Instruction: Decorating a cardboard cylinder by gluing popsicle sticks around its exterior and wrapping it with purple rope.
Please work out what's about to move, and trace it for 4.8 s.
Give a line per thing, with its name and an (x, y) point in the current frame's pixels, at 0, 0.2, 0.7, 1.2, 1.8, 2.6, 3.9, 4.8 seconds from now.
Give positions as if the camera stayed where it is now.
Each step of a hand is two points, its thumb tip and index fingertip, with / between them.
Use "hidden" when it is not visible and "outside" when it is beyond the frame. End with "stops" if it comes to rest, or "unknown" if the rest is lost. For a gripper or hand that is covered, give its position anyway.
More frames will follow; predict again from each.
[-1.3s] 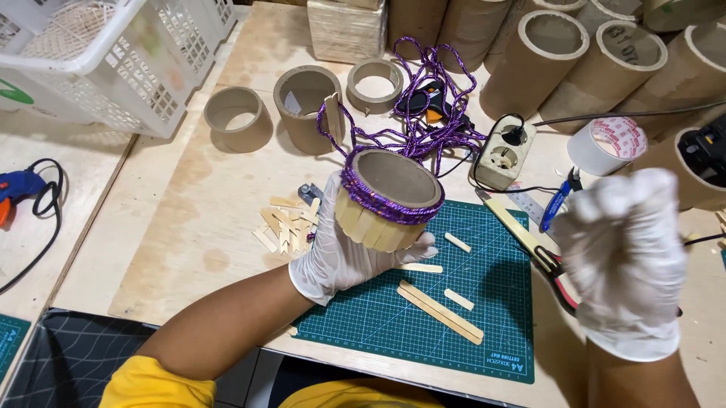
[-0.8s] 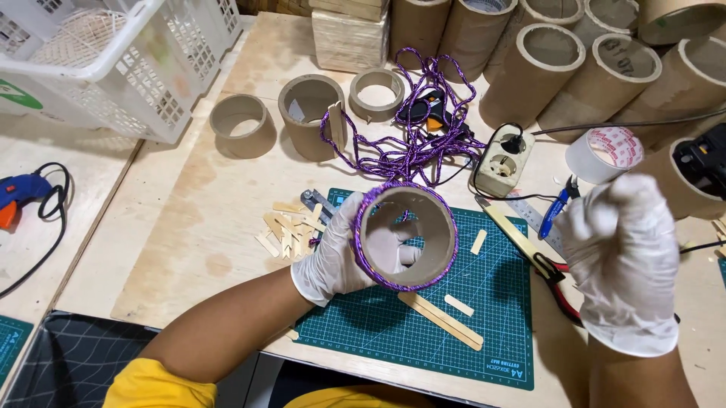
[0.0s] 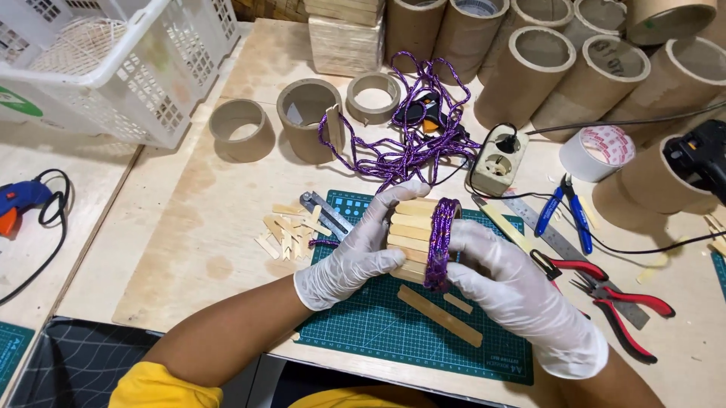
cardboard cylinder with popsicle sticks and purple rope: (423, 241) (418, 237) (405, 208) (411, 216) (424, 248) (419, 250) (422, 238) (421, 241)
left hand: (400, 255)/(420, 191) (397, 257)/(406, 188) (415, 263)/(374, 193) (394, 237)/(379, 188) (422, 266)/(420, 200) (425, 264)/(410, 220) (420, 265)/(405, 206) (428, 279)/(410, 215)
right hand: (449, 267)/(430, 249) (471, 256)/(460, 260) (663, 198)/(648, 168) (445, 257)/(445, 216) (451, 271)/(437, 240) (438, 261)/(430, 246) (458, 244)/(465, 234) (448, 257)/(454, 235)

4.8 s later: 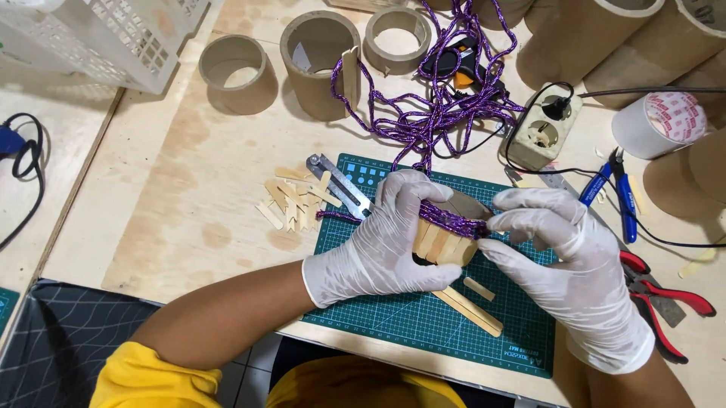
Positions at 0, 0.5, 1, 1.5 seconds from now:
cardboard cylinder with popsicle sticks and purple rope: (449, 227) (449, 225) (456, 225) (461, 210)
left hand: (452, 268)/(439, 195) (456, 268)/(445, 196) (449, 267)/(446, 194) (461, 250)/(456, 210)
right hand: (481, 248)/(492, 223) (475, 236)/(483, 226) (536, 248)/(548, 244) (503, 272)/(515, 194)

